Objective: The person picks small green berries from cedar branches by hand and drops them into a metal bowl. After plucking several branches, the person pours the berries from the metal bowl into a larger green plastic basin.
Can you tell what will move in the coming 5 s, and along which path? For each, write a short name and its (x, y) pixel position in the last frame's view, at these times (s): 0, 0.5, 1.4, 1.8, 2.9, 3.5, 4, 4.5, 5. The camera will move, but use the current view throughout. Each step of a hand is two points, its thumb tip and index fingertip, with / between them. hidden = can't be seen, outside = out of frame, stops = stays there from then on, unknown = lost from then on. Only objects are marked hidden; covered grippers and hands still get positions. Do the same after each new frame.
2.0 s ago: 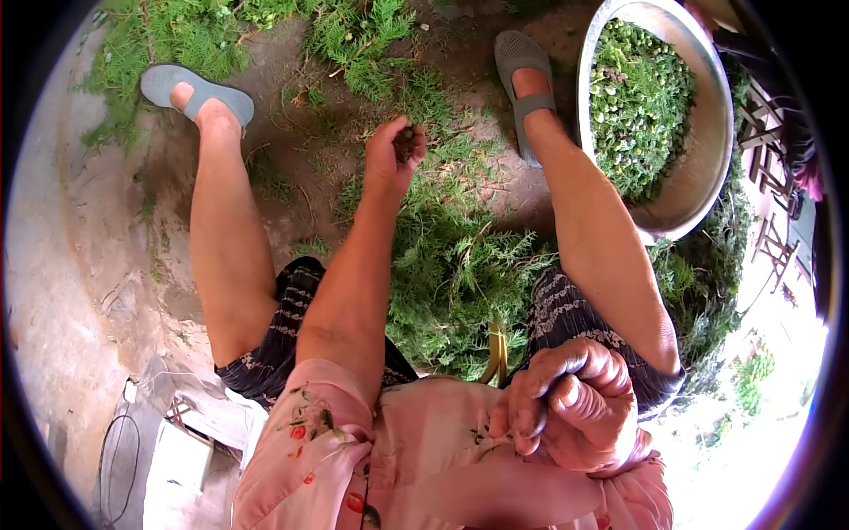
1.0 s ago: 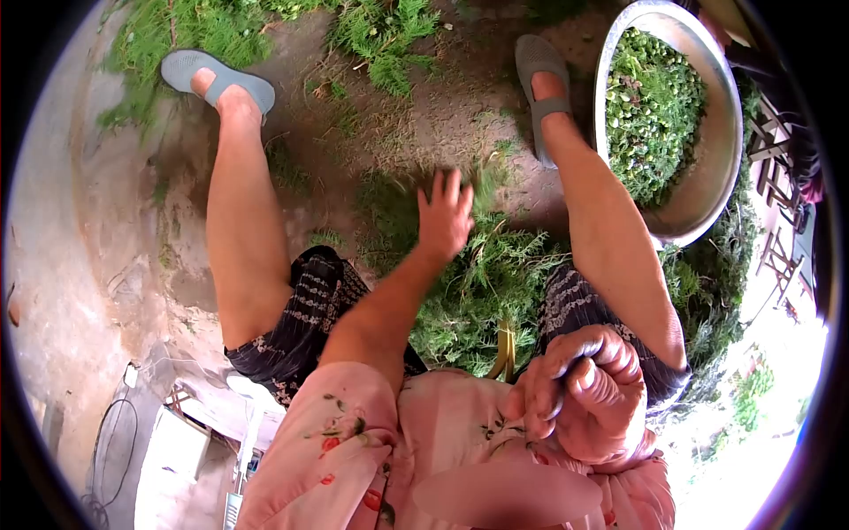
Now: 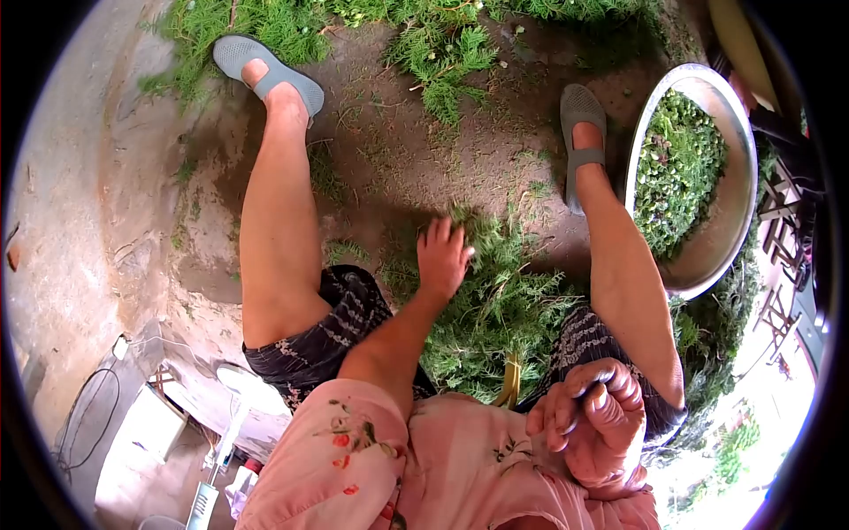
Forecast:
cedar sprig with green berries: (442, 62) (453, 50) (470, 194) stops
clump of loose cedar clippings: (464, 245) (477, 234) hidden hidden hidden hidden hidden hidden hidden
left hand: (470, 248)/(460, 225) (439, 86)/(433, 61) (430, 96)/(422, 87) (425, 98)/(425, 88) (498, 62)/(499, 54) (447, 111)/(442, 105) (456, 153)/(456, 153) (602, 204)/(590, 182) (447, 244)/(447, 241)
right hand: (601, 390)/(579, 390) (611, 394)/(586, 387) (617, 395)/(596, 383) (615, 380)/(594, 377) (620, 375)/(600, 370) (628, 389)/(607, 397) (628, 399)/(603, 395) (648, 383)/(636, 378) (680, 369)/(662, 353)

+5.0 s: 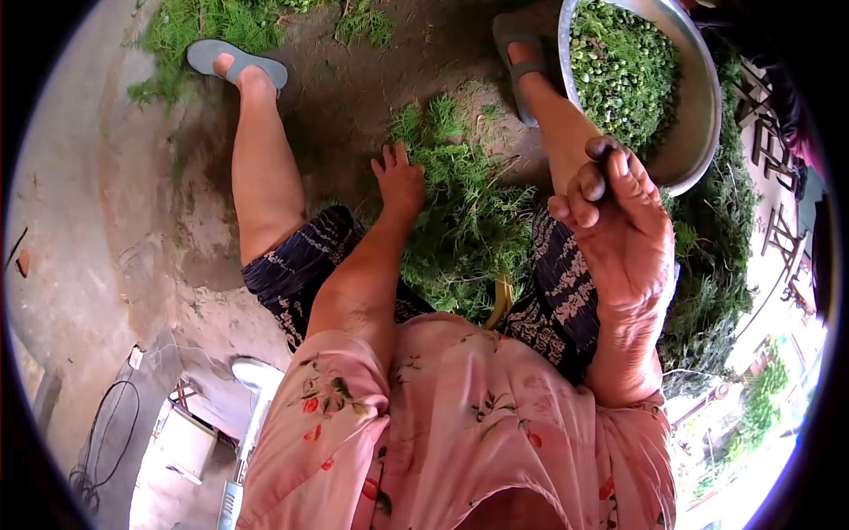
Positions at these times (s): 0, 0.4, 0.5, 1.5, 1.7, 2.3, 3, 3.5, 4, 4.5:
cedar sprig with green berries: (428, 131) (433, 140) (421, 139) (332, 303) (362, 319) (379, 301) (384, 295) (376, 288) (389, 273) (375, 276)
left hand: (411, 170)/(411, 168) (407, 173)/(409, 165) (402, 168)/(400, 162) (358, 397)/(364, 379) (357, 403)/(369, 394) (388, 392)/(379, 382) (369, 357)/(368, 343) (368, 353)/(372, 346) (378, 330)/(380, 329) (376, 319)/(376, 329)
right hand: (625, 156)/(594, 144) (616, 152)/(587, 142) (612, 152)/(583, 141) (366, 399)/(364, 364) (393, 406)/(380, 382) (404, 373)/(395, 361) (414, 395)/(405, 375) (446, 340)/(442, 313) (391, 361)/(406, 349) (407, 370)/(410, 365)

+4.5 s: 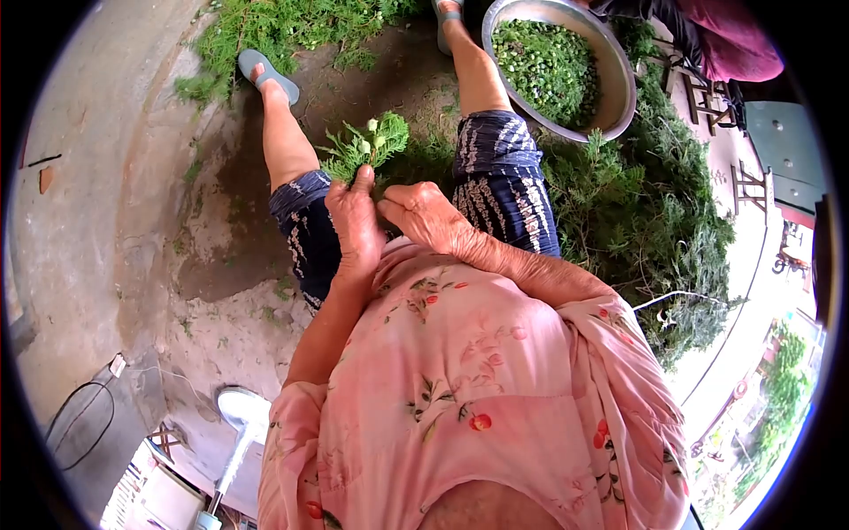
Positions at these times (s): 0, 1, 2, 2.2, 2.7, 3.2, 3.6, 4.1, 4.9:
cedar sprig with green berries: (367, 148) (379, 160) (353, 162) (366, 157) (376, 162) (388, 172) (355, 164) (389, 164) (400, 164)
left hand: (367, 167)/(366, 177) (378, 191)/(383, 184) (339, 169)/(346, 172) (348, 167)/(349, 172) (378, 181)/(377, 174) (399, 198)/(399, 194) (363, 180)/(368, 173) (380, 182)/(387, 184) (394, 184)/(402, 179)
right hand: (392, 215)/(395, 213) (374, 176)/(387, 181) (367, 210)/(366, 215) (396, 179)/(400, 195) (401, 161)/(400, 157) (391, 183)/(399, 166) (451, 125)/(445, 132) (624, 51)/(614, 50) (423, 121)/(410, 117)

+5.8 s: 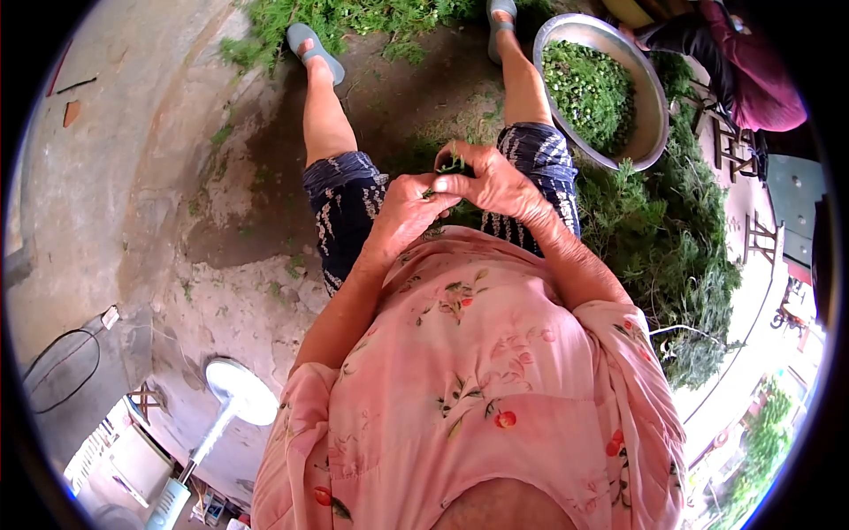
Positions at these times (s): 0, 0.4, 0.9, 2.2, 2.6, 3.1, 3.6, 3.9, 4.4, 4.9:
cedar sprig with green berries: (447, 176) (451, 179) (446, 169) (439, 160) (439, 162) (433, 172) (436, 175) (442, 179) (458, 183) (462, 50)
left hand: (457, 195)/(453, 197) (463, 192)/(451, 196) (437, 177)/(430, 190) (445, 173)/(447, 179) (443, 180)/(446, 166) (438, 187)/(439, 176) (436, 182)/(437, 176) (441, 190)/(444, 183) (451, 185)/(456, 179) (461, 48)/(467, 43)
right hand: (436, 185)/(444, 171) (447, 153)/(454, 151) (479, 127)/(461, 139) (632, 112)/(617, 112) (681, 132)/(675, 125) (687, 111)/(682, 106) (595, 122)/(588, 120) (658, 121)/(648, 117) (689, 146)/(672, 143) (638, 103)/(624, 99)

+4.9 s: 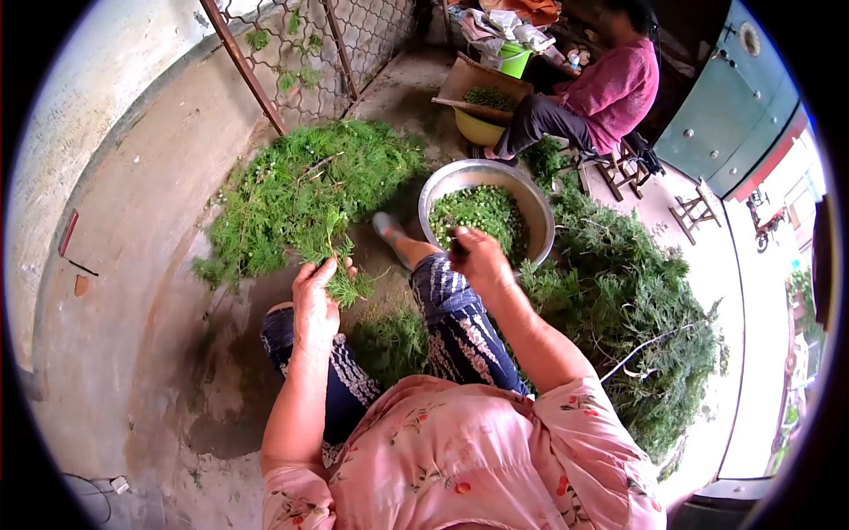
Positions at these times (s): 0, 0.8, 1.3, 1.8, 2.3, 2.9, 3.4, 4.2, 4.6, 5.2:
cedar sprig with green berries: (334, 261) (326, 201) (321, 195) (338, 164) (324, 165) (341, 167) (343, 175) (349, 190) (346, 188) (355, 187)
left hand: (333, 260)/(336, 256) (323, 184)/(324, 180) (303, 173)/(305, 173) (319, 164)/(320, 165) (320, 165)/(320, 162) (342, 170)/(344, 166) (341, 169)/(348, 172) (353, 174)/(357, 178) (342, 172)/(345, 172) (352, 173)/(355, 173)
right hand: (461, 228)/(451, 233) (327, 212)/(333, 211) (338, 201)/(341, 197) (346, 174)/(351, 172) (348, 151)/(347, 162) (350, 156)/(347, 162) (349, 155)/(350, 163) (362, 162)/(360, 169) (460, 147)/(452, 146) (501, 164)/(496, 159)

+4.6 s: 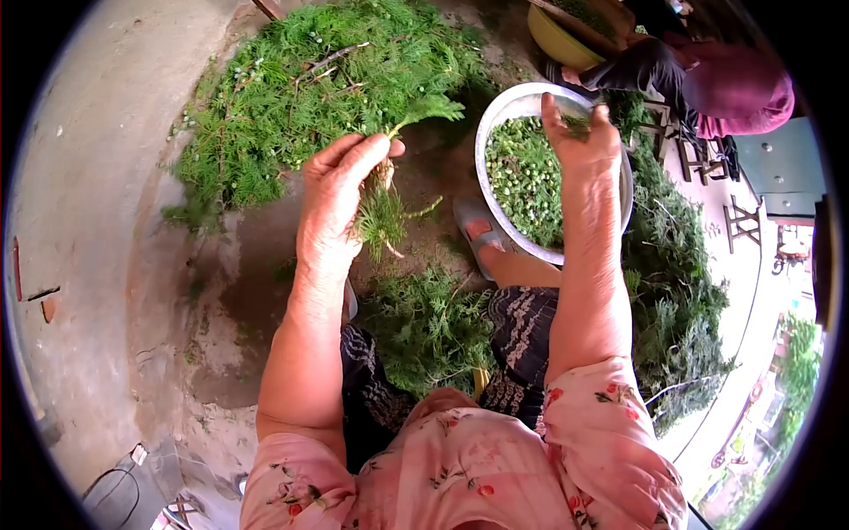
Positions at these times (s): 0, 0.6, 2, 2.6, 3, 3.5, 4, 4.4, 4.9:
cedar sprig with green berries: (387, 179) (408, 176) (436, 312) hidden hidden hidden hidden hidden hidden
left hand: (379, 141)/(387, 141) (403, 146)/(407, 141) (473, 279)/(473, 263) (458, 276)/(451, 259) (451, 277)/(444, 260) (431, 255)/(420, 245) (399, 209)/(394, 205) (356, 178)/(355, 184) (362, 178)/(361, 185)
right hand: (594, 111)/(578, 102) (622, 140)/(619, 130) (618, 95)/(611, 92) (551, 73)/(537, 75) (480, 76)/(469, 85) (413, 102)/(406, 113) (378, 123)/(375, 137) (352, 151)/(340, 160) (380, 157)/(373, 170)

